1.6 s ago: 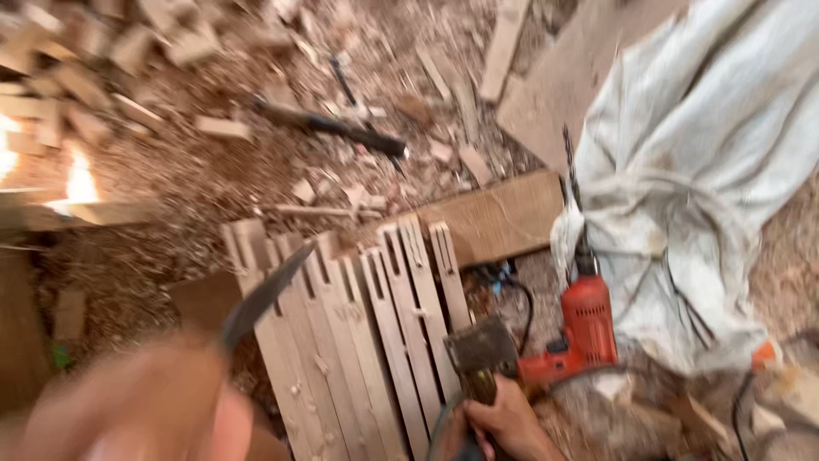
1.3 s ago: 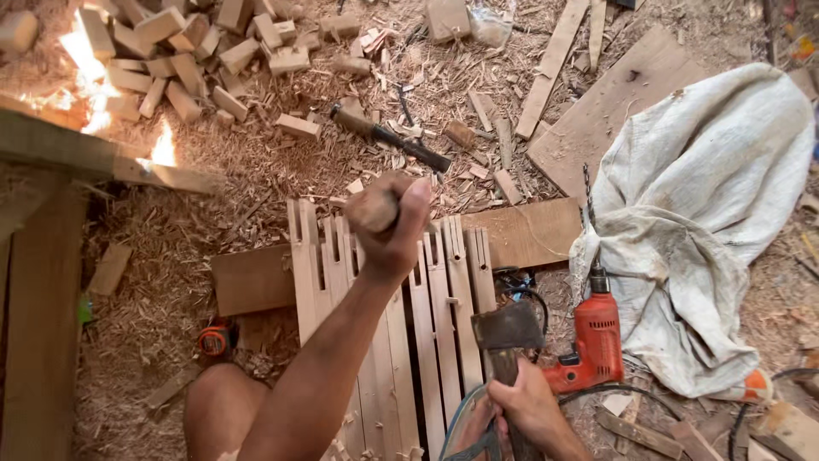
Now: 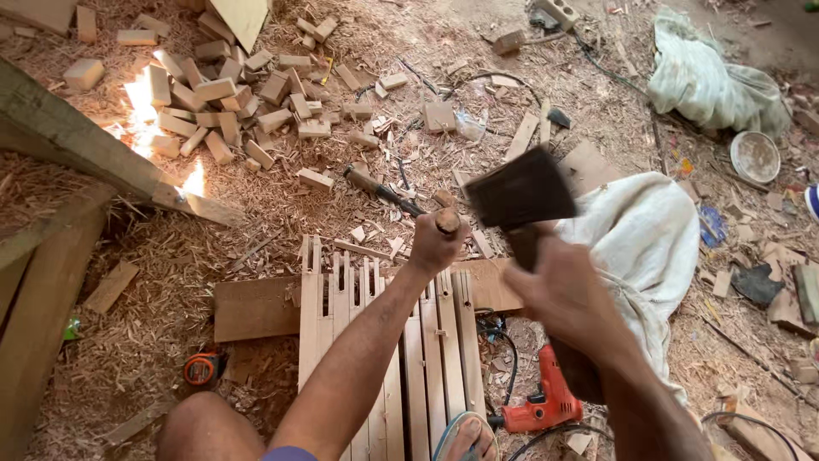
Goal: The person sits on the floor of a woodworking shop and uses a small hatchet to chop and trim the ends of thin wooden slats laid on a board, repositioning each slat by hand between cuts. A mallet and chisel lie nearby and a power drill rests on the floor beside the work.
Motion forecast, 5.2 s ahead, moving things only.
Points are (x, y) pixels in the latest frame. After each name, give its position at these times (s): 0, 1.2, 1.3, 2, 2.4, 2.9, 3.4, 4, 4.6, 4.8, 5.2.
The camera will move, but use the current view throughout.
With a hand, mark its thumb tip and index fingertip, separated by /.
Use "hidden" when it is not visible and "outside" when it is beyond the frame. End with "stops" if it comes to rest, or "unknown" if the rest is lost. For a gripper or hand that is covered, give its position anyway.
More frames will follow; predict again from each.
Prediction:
hatchet with wooden handle: (527, 241) (488, 261) (519, 233) (514, 182) (437, 192) (539, 177) (440, 200) (571, 147) (506, 282) (496, 345) (563, 188)
narrow chisel with wooden butt: (444, 233) (431, 225) (424, 222) (416, 228) (417, 236) (418, 239) (420, 239) (419, 243) (416, 241) (412, 245) (425, 240)
left hand: (465, 216)/(462, 229) (438, 199)/(438, 221) (449, 193)/(450, 209) (440, 193)/(436, 203) (439, 202)/(442, 205) (429, 210)/(428, 218) (440, 209)/(438, 218) (435, 198)/(440, 211) (425, 201)/(428, 211) (423, 195)/(423, 208) (440, 220)/(443, 229)
right hand: (511, 270)/(527, 280) (484, 293)/(499, 281) (502, 257)/(517, 232) (503, 216)/(511, 202) (440, 225)/(445, 223) (522, 215)/(534, 200) (451, 229)/(454, 227) (541, 164)/(547, 173) (493, 308)/(498, 314) (478, 361)/(484, 364) (540, 222)/(545, 234)

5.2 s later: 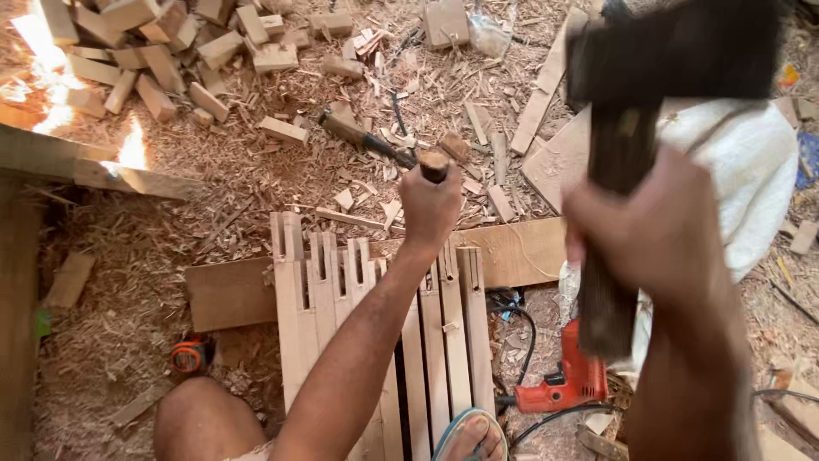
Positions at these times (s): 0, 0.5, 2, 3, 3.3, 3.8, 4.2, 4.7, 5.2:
hatchet with wooden handle: (622, 147) (524, 217) (464, 375) (461, 364) (462, 352) (513, 366) (525, 421) outside outside
narrow chisel with wooden butt: (433, 192) (425, 200) (421, 200) (376, 265) (432, 338) (431, 336) (432, 326) (433, 319) (434, 328)
left hand: (451, 167)/(454, 179) (435, 151)/(433, 160) (430, 156)/(427, 162) (397, 260)/(382, 233) (462, 341)/(460, 330) (464, 371)/(453, 355) (465, 354)/(455, 347) (457, 342)/(449, 341) (455, 356)/(455, 351)
right hand: (581, 196)/(586, 212) (509, 247)/(519, 263) (453, 403)/(460, 407) (450, 393)/(454, 391) (448, 378)/(454, 380) (488, 380)/(494, 369) (503, 419)/(509, 395) (476, 426)/(478, 404) (482, 457)/(488, 433)

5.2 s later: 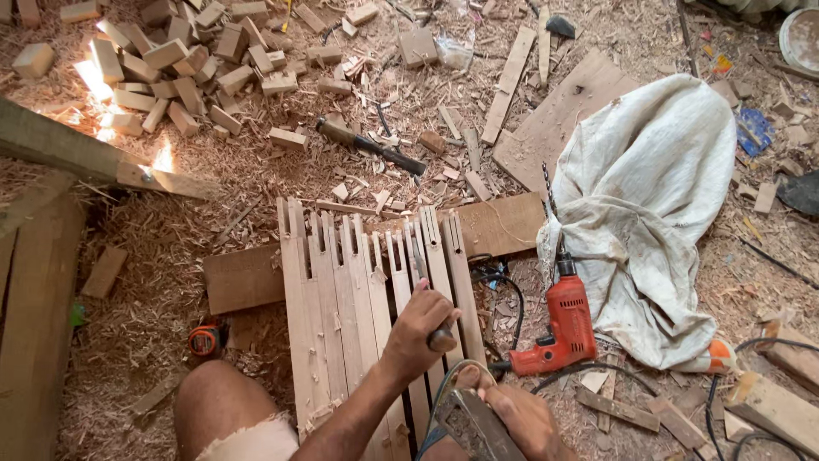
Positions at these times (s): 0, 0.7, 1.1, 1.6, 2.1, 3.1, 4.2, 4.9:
hatchet with wooden handle: (489, 429) (463, 395) (471, 403) (475, 392) (455, 340) (521, 393) (570, 373) (446, 170)
narrow chisel with wooden butt: (429, 301) (427, 289) (430, 280) (429, 290) (429, 263) (438, 298) (383, 203) (416, 198)
left hand: (451, 326)/(449, 319) (453, 313)/(444, 311) (452, 305)/(445, 306) (456, 305)/(444, 305) (447, 284)/(441, 279) (469, 311)/(458, 309) (409, 174)/(412, 195) (443, 167)/(442, 183)
right hand: (483, 415)/(486, 389) (474, 397)/(472, 368) (476, 396)/(474, 368) (473, 390)/(476, 368) (453, 360)/(460, 350) (497, 401)/(503, 409) (546, 379)/(549, 383) (457, 194)/(460, 164)

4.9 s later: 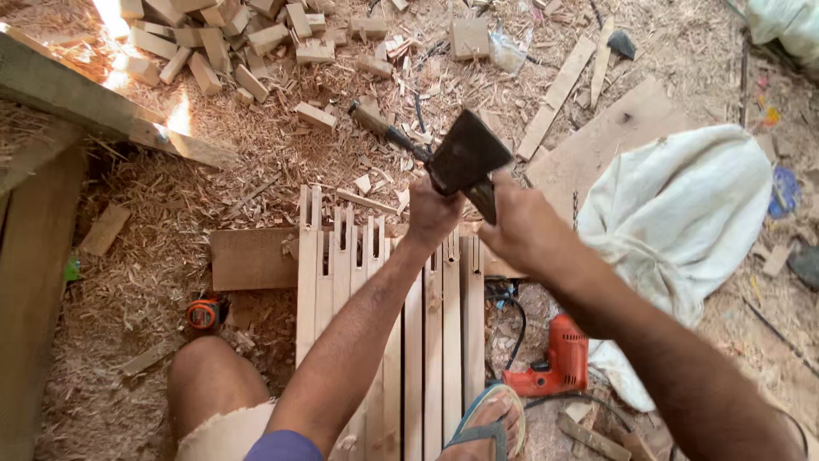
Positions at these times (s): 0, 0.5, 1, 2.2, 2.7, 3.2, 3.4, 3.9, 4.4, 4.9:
hatchet with wooden handle: (481, 192) (476, 146) (528, 107) (537, 102) (559, 102) (521, 120) (489, 99) (551, 94) (512, 130) (514, 218)
narrow chisel with wooden butt: (438, 205) (437, 190) (435, 182) (438, 182) (431, 190) (430, 193) (437, 192) (431, 193) (431, 194) (426, 206)
left hand: (473, 179)/(467, 194) (466, 152)/(463, 168) (455, 142)/(454, 156) (461, 150)/(454, 168) (449, 149)/(448, 161) (446, 143)/(442, 157) (457, 154)/(452, 172) (448, 151)/(448, 166) (448, 156)/(443, 172) (441, 164)/(438, 176)
right hand: (489, 220)/(497, 188) (486, 185)/(495, 168) (486, 76)/(506, 55) (493, 92)/(512, 60) (526, 123)/(538, 112) (514, 161)/(520, 147) (475, 133)/(489, 110) (517, 120)/(531, 109) (491, 172)/(501, 158) (505, 245)/(505, 244)

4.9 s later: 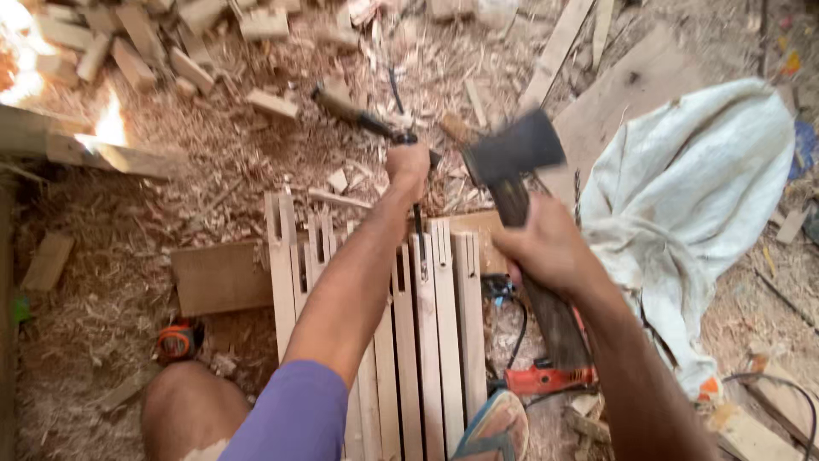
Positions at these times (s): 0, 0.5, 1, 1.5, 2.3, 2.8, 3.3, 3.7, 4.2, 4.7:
hatchet with wooden handle: (512, 205) (519, 310) (519, 332) (519, 319) (509, 324) (537, 305) (601, 316) (607, 351) (475, 233) (563, 262)
narrow chisel with wooden butt: (413, 195) (420, 187) (441, 196) (356, 369) (362, 388) stops
wide chisel with metal-capped handle: (371, 123) (371, 123) (371, 123) (371, 123) (373, 122) (388, 202) (436, 241) (432, 244) (444, 250) (473, 223)
left hand: (428, 140)/(426, 154) (431, 137)/(431, 148) (443, 118)/(435, 132) (345, 298)/(325, 294) (364, 87)/(354, 99) (435, 188)/(433, 185) (475, 224)/(461, 234) (469, 225)/(459, 232) (494, 228)/(495, 219) (507, 216)/(494, 218)
right hand: (503, 236)/(503, 234) (500, 323)/(507, 325) (502, 341)/(506, 341) (505, 334)/(510, 342) (498, 338)/(504, 344) (521, 322)/(528, 320) (561, 327)/(573, 327) (557, 354)/(574, 345) (479, 279)/(496, 262) (512, 276)/(532, 280)

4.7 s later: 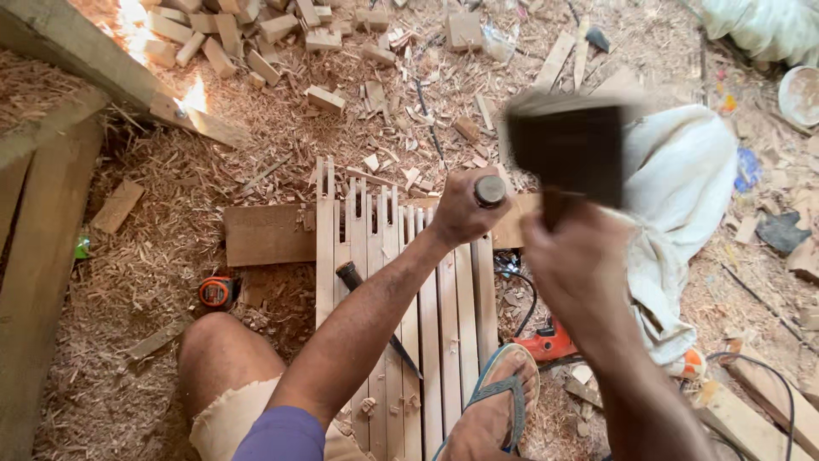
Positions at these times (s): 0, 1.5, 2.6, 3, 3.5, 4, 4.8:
hatchet with wooden handle: (563, 199) (572, 234) (542, 249) (493, 196) (565, 247) (512, 238) (533, 276)
wide chisel with metal-capped handle: (484, 200) (465, 190) (456, 150) (456, 208) (453, 174) (465, 170) (450, 186)
left hand: (511, 197)/(500, 198) (492, 176)/(479, 189) (478, 143)/(471, 153) (491, 192)/(491, 190) (479, 164)/(475, 170) (498, 161)/(485, 177) (485, 177)/(461, 179)
right hand: (524, 213)/(539, 219) (548, 247)/(563, 235) (529, 272)/(542, 255) (490, 224)/(510, 220) (538, 264)/(564, 265) (510, 262)/(522, 227) (523, 294)/(531, 266)

